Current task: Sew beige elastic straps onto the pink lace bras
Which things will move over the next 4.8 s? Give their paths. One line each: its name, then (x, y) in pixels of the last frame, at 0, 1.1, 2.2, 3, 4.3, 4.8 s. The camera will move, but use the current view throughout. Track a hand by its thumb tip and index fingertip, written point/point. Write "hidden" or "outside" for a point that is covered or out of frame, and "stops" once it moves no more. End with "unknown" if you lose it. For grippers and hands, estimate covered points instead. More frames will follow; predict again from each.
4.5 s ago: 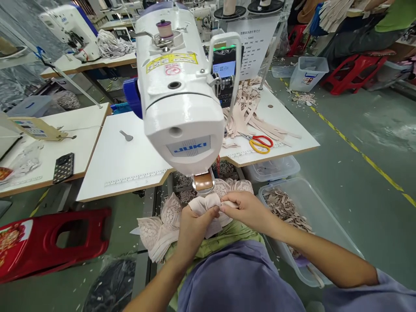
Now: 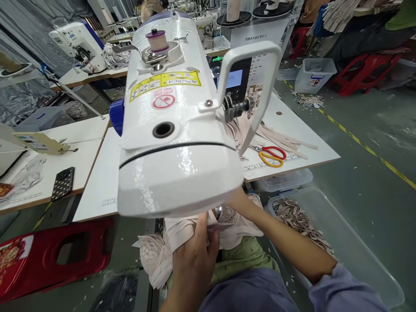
pink lace bra: (211, 225) (232, 227) (229, 232) (218, 243) (214, 242) (219, 241)
red and yellow scissors: (269, 155) (269, 155) (264, 157) (245, 250) (263, 242) hidden
left hand: (212, 227)/(202, 204) (217, 228)/(220, 247) (210, 240)/(210, 250) (214, 237)/(215, 249) (203, 233)/(206, 246) (227, 250)/(231, 262)
right hand: (209, 180)/(207, 172) (220, 234)/(218, 230) (260, 154)/(262, 147) (248, 257)/(239, 242) (261, 244)/(253, 230) (239, 241)/(231, 236)

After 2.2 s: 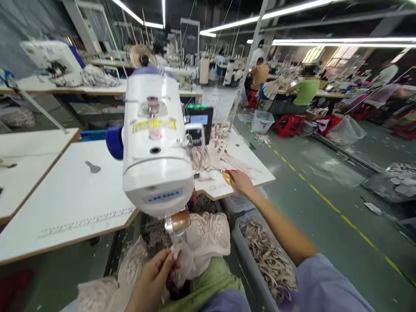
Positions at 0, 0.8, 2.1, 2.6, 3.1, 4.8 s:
pink lace bra: (195, 245) (184, 254) (180, 254) (185, 254) (196, 262) (178, 238)
red and yellow scissors: (227, 177) (211, 261) (227, 253) hidden hidden hidden
left hand: (176, 254)/(176, 269) (180, 248)/(181, 262) (170, 245)/(172, 261) (192, 260)/(195, 271) (189, 303)/(200, 243) (187, 242)/(179, 220)
right hand: (223, 174)/(224, 169) (210, 265)/(203, 253) (222, 253)/(216, 242) (204, 250)/(197, 248) (203, 231)/(193, 242) unknown

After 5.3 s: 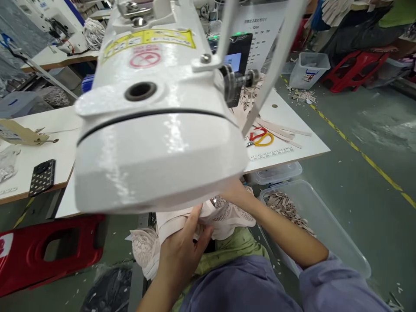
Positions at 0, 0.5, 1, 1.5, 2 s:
pink lace bra: (205, 219) (205, 216) (208, 216) (209, 216) (233, 233)
left hand: (208, 225)/(199, 202) (206, 225)/(197, 201) (211, 225)/(201, 199) (214, 231)/(193, 205) (232, 271)/(239, 248)

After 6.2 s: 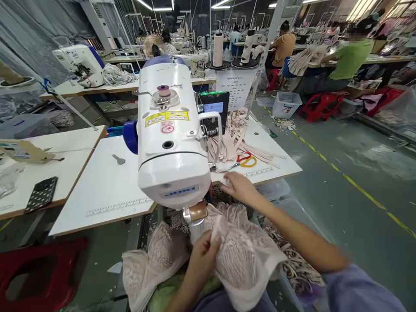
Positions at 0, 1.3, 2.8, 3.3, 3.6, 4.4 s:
pink lace bra: (240, 254) (219, 262) (208, 249) (209, 252) (208, 253) (207, 239)
beige elastic strap: (219, 178) (224, 226) hidden hidden hidden (196, 215)
left hand: (220, 234)/(220, 246) (232, 234)/(242, 250) (198, 219)/(207, 211) (198, 217)/(206, 212) (197, 218)/(205, 212) (192, 226)/(199, 222)
right hand: (224, 186)/(224, 184) (220, 211)/(215, 223) unknown

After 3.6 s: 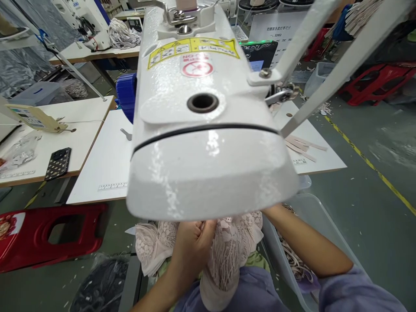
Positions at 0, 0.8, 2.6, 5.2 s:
pink lace bra: (224, 256) (222, 236) (225, 231) (226, 234)
beige elastic strap: hidden (211, 208) hidden (179, 217)
left hand: (212, 213)/(222, 206) (207, 221)/(213, 216) (225, 226)/(222, 205) (178, 222)/(182, 214)

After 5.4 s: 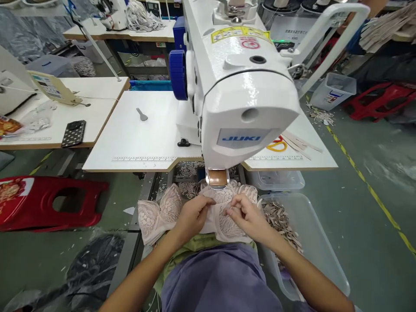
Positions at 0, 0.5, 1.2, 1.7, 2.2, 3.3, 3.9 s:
pink lace bra: (224, 217) (226, 220) (230, 221) (227, 219) (227, 221) (228, 219) (227, 206)
beige elastic strap: (218, 205) (219, 220) (214, 223) (214, 213) (220, 213) (228, 207) (220, 180)
left hand: (207, 205)/(214, 205) (215, 218)/(215, 227) (208, 229)/(213, 233) (213, 210)/(214, 213) (216, 209)/(221, 215) (221, 205)/(218, 215) (199, 190)/(215, 183)
right hand: (224, 212)/(229, 211) (220, 221)/(219, 224) (220, 244)/(215, 248) (217, 222)/(213, 225) (222, 216)/(218, 220) (226, 209)/(223, 212) (223, 180)/(228, 187)

